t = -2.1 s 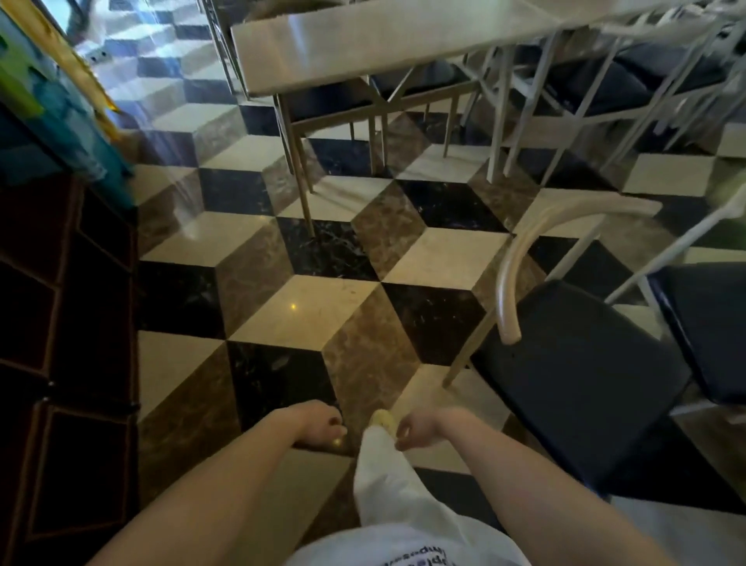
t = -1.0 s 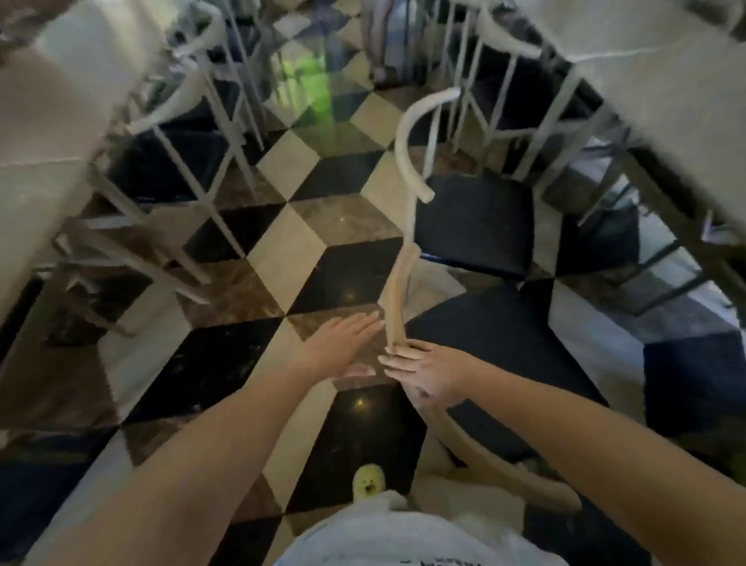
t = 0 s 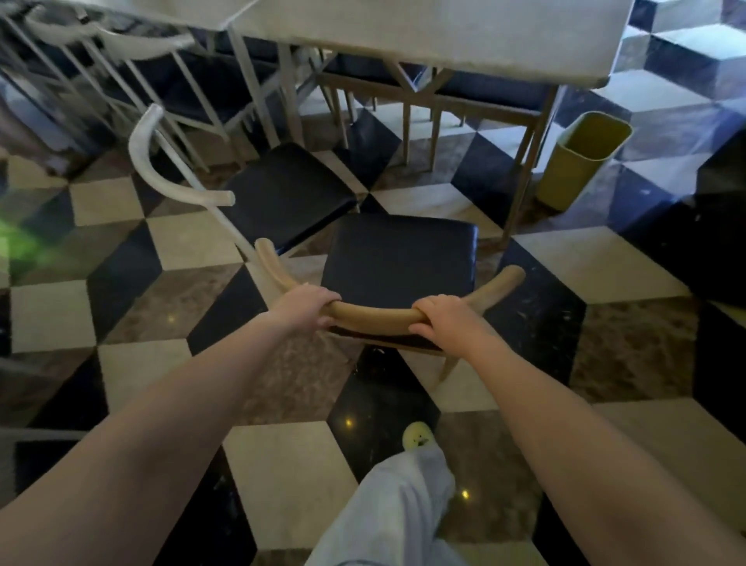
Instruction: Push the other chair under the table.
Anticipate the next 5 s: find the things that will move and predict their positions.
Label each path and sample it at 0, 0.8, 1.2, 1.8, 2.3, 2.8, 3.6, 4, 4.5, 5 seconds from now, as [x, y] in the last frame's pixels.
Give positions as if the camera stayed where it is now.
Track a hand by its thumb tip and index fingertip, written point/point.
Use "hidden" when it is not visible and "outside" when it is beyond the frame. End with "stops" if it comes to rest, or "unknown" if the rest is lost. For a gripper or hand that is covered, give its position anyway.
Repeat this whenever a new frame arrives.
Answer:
wooden chair with black seat: [396, 280] [391, 278] [398, 270] [417, 249] [430, 218] [438, 178] [447, 147] [453, 138] [455, 138] [455, 131]
left hand: [336, 316]/[344, 294] [303, 297]/[313, 292] [324, 288]/[331, 283] [356, 258]/[359, 252] [366, 210]/[374, 210] [373, 152]/[377, 154] [387, 105]/[395, 108] [399, 95]/[405, 98] [399, 98]/[408, 100] [399, 111]/[398, 83]
right hand: [408, 325]/[411, 311] [405, 311]/[417, 304] [429, 297]/[436, 291] [457, 270]/[463, 275] [458, 225]/[465, 222] [453, 169]/[460, 169] [455, 120]/[462, 121] [468, 107]/[474, 108] [470, 112]/[476, 112] [472, 117]/[497, 96]

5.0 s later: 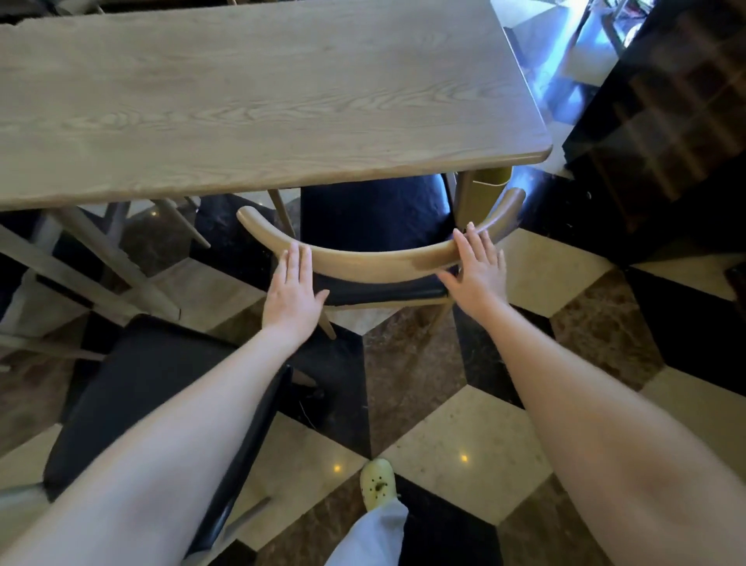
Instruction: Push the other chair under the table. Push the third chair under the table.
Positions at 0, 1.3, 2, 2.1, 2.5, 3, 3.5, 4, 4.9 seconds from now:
wooden chair with black seat: [379, 239] [349, 252] stops
pale wooden chair with black seat: [140, 408] [140, 408] [140, 408] [140, 408] [140, 408] [159, 442] [156, 441] [162, 438] [155, 379]
left hand: [326, 290]/[302, 248] outside outside outside outside outside outside outside outside
right hand: [439, 269]/[457, 228] outside outside outside outside outside outside outside outside

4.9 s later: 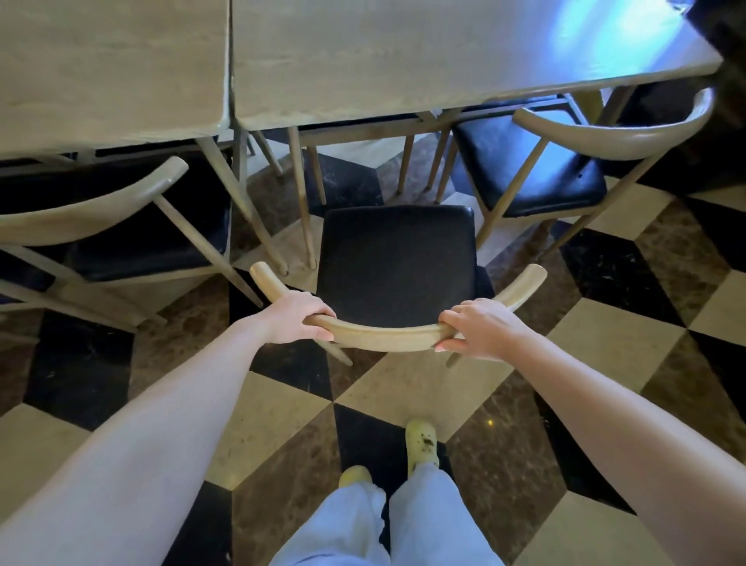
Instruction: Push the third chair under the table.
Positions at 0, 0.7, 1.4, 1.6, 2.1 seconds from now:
pale wooden chair with black seat: [396, 280] [380, 223] [377, 203] stops
left hand: [330, 333]/[334, 318] [361, 225]/[360, 219] [368, 180]/[366, 178] [368, 169]/[365, 168] [360, 176]/[357, 174]
right hand: [430, 340]/[437, 319] [443, 218]/[440, 207] [443, 174]/[441, 166] [442, 164]/[440, 155] [434, 175]/[435, 168]

